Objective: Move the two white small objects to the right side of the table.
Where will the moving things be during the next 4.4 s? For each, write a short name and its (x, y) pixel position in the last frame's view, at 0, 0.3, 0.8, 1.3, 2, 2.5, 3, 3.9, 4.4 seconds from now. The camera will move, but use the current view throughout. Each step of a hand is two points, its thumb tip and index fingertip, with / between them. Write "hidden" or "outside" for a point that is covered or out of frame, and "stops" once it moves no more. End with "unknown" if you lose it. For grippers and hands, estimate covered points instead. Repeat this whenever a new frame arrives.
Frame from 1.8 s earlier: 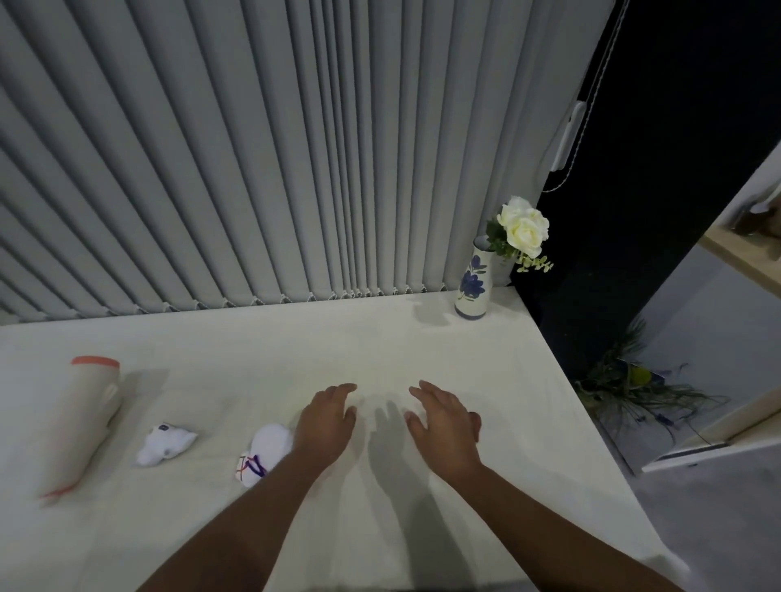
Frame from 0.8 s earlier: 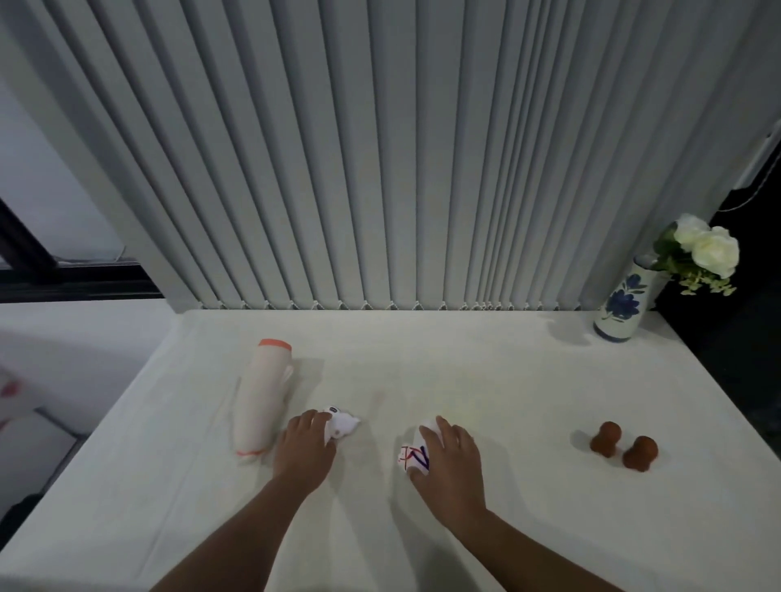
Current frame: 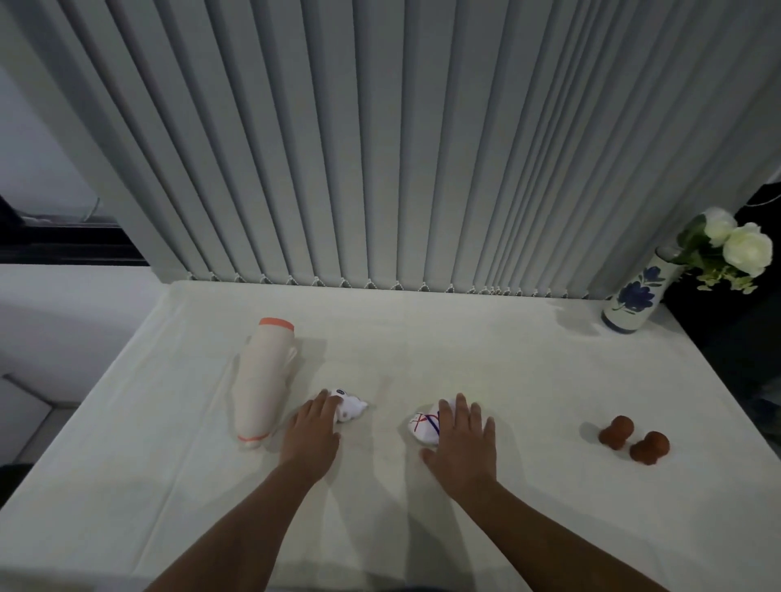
smaller white cat figurine: (347, 406) (347, 406) (355, 394) (395, 387) (485, 377) (504, 385) (505, 387) (502, 387) (497, 385)
white cat figurine with red and purple markings: (430, 426) (430, 426) (438, 420) (469, 397) (538, 394) (547, 399) (551, 400) (556, 395) (547, 399)
left hand: (335, 434)/(336, 395) (331, 432)/(337, 391) (340, 407)/(355, 391) (384, 397)/(387, 375) (487, 378)/(480, 362) (511, 383)/(502, 369) (505, 384)/(505, 369) (499, 383)/(499, 359) (463, 388)/(459, 361)
right hand: (422, 447)/(445, 401) (423, 478)/(449, 433) (425, 429)/(448, 397) (464, 406)/(463, 391) (534, 392)/(532, 387) (543, 401)/(542, 392) (549, 406)/(540, 391) (548, 399)/(542, 386) (536, 398)/(539, 356)

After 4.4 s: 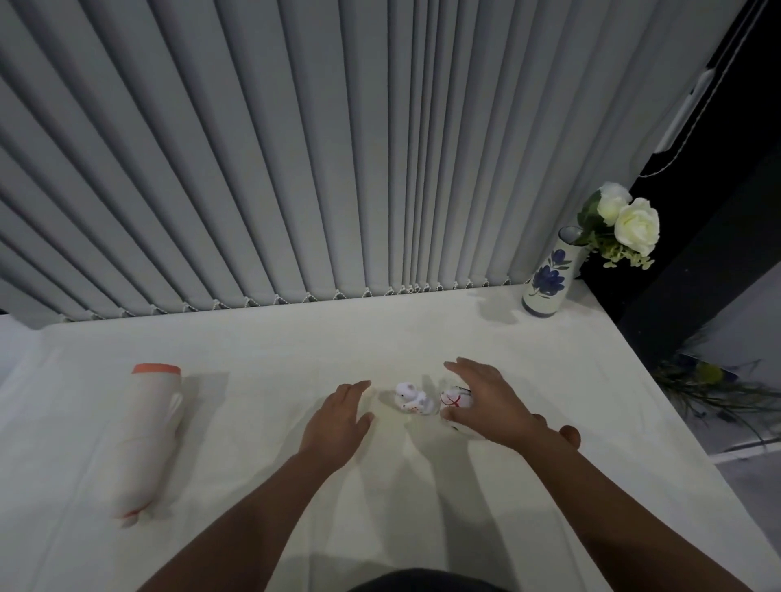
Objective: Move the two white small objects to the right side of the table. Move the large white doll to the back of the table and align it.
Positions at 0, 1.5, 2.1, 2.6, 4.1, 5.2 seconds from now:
large white doll with orange trim: (145, 441) (145, 441) (148, 417) (154, 413) (159, 403) (334, 351)
left hand: (371, 411)/(366, 379) (107, 510)/(112, 440) (127, 471)/(131, 416) (127, 458)/(133, 400) (135, 416)/(154, 391) (321, 333)/(337, 335)
right hand: (443, 412)/(447, 364) (106, 525)/(151, 429) (114, 456)/(152, 408) (145, 417)/(155, 395) (150, 394)/(130, 386) (341, 339)/(332, 321)

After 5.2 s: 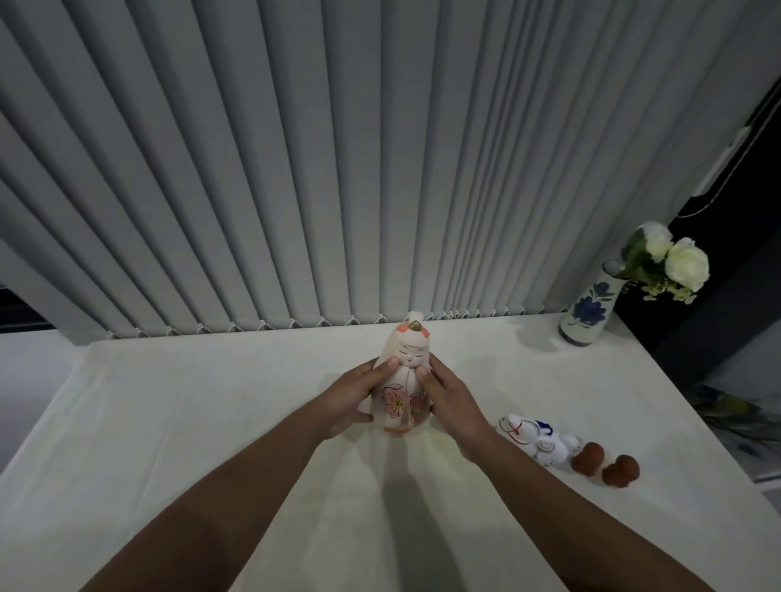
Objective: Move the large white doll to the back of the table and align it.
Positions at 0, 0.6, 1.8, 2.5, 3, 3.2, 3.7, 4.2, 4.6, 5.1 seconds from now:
large white doll with orange trim: (404, 376) (417, 366) (420, 371) (451, 342) (550, 323) (565, 317) (557, 301) (553, 299) stops
left hand: (399, 358)/(409, 361) (412, 353)/(420, 352) (418, 397)/(406, 351) (453, 370)/(443, 325) (562, 347)/(546, 306) (580, 340)/(558, 302) (574, 317)/(556, 287) (567, 314)/(552, 284) (567, 313)/(550, 281) (569, 342)/(553, 305)
right hand: (418, 364)/(406, 347) (431, 364)/(419, 349) (424, 391)/(430, 358) (463, 363)/(462, 331) (564, 336)/(560, 307) (578, 328)/(576, 302) (579, 314)/(569, 300) (566, 313)/(566, 295) (567, 317)/(565, 300) (597, 343)/(591, 325)

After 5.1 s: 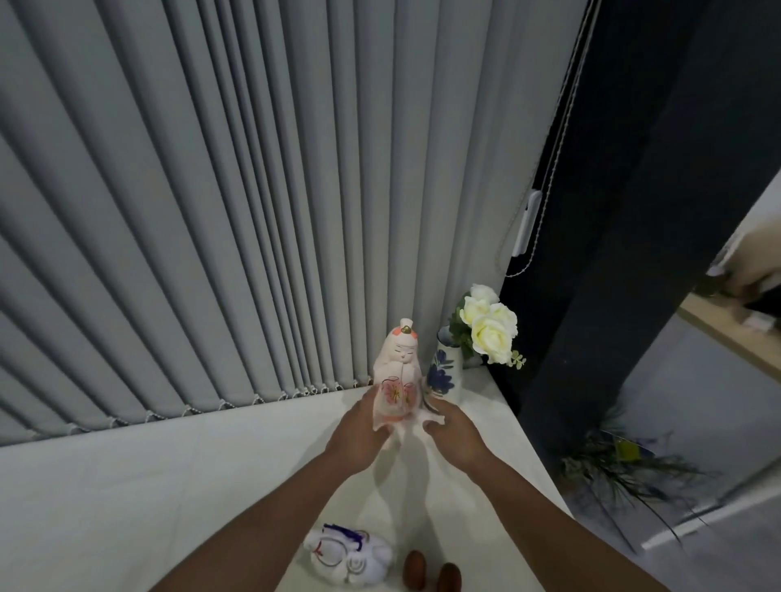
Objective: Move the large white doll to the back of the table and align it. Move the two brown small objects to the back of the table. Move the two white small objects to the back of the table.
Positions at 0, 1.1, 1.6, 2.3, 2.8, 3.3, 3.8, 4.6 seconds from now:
small brown figurine: (415, 570) (416, 577) (423, 536) (458, 439) (466, 440) stops
small brown figurine: (449, 579) (453, 585) (460, 535) (480, 437) stops
left hand: (392, 425)/(381, 382) (406, 581)/(424, 554) (422, 547)/(429, 518) (460, 445)/(459, 433) (469, 444)/(465, 440) (465, 446)/(465, 413) (438, 451)/(436, 418) (254, 559)/(271, 509)
right hand: (426, 423)/(427, 398) outside/(446, 579) (466, 552)/(454, 522) (489, 440)/(478, 441) (491, 439)/(479, 431) (497, 444)/(478, 423) (493, 462)/(477, 427) (337, 591)/(343, 526)

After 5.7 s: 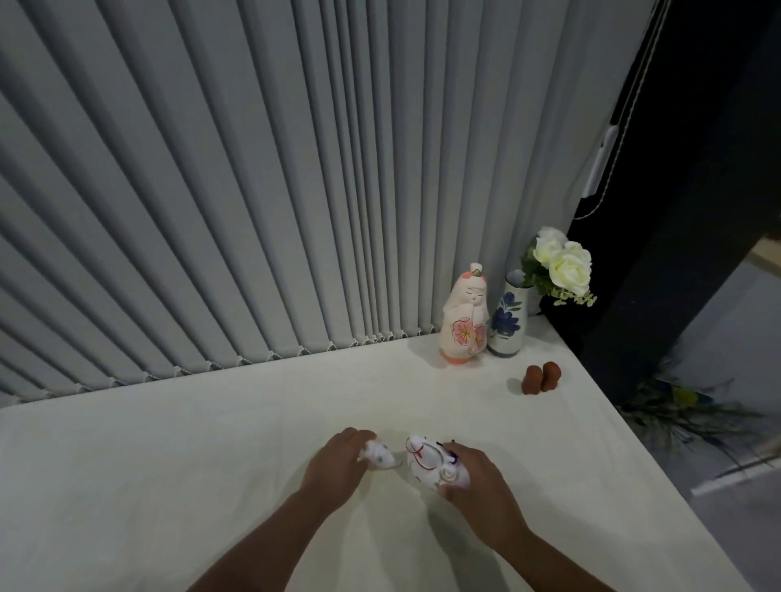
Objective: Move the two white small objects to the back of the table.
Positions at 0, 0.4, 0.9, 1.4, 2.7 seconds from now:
smaller white cat figurine: (377, 455) (394, 411) (413, 369) (417, 363) (417, 363)
white cat figurine with red and purple markings: (437, 464) (464, 416) (468, 378) stops
left hand: (364, 462)/(374, 434) (377, 417)/(386, 395) (399, 371)/(409, 351) (407, 365)/(419, 347) (397, 366)/(386, 347)
right hand: (437, 490)/(438, 454) (467, 438)/(468, 410) (481, 392)/(478, 371) (481, 394)/(477, 368) (486, 387)/(496, 359)

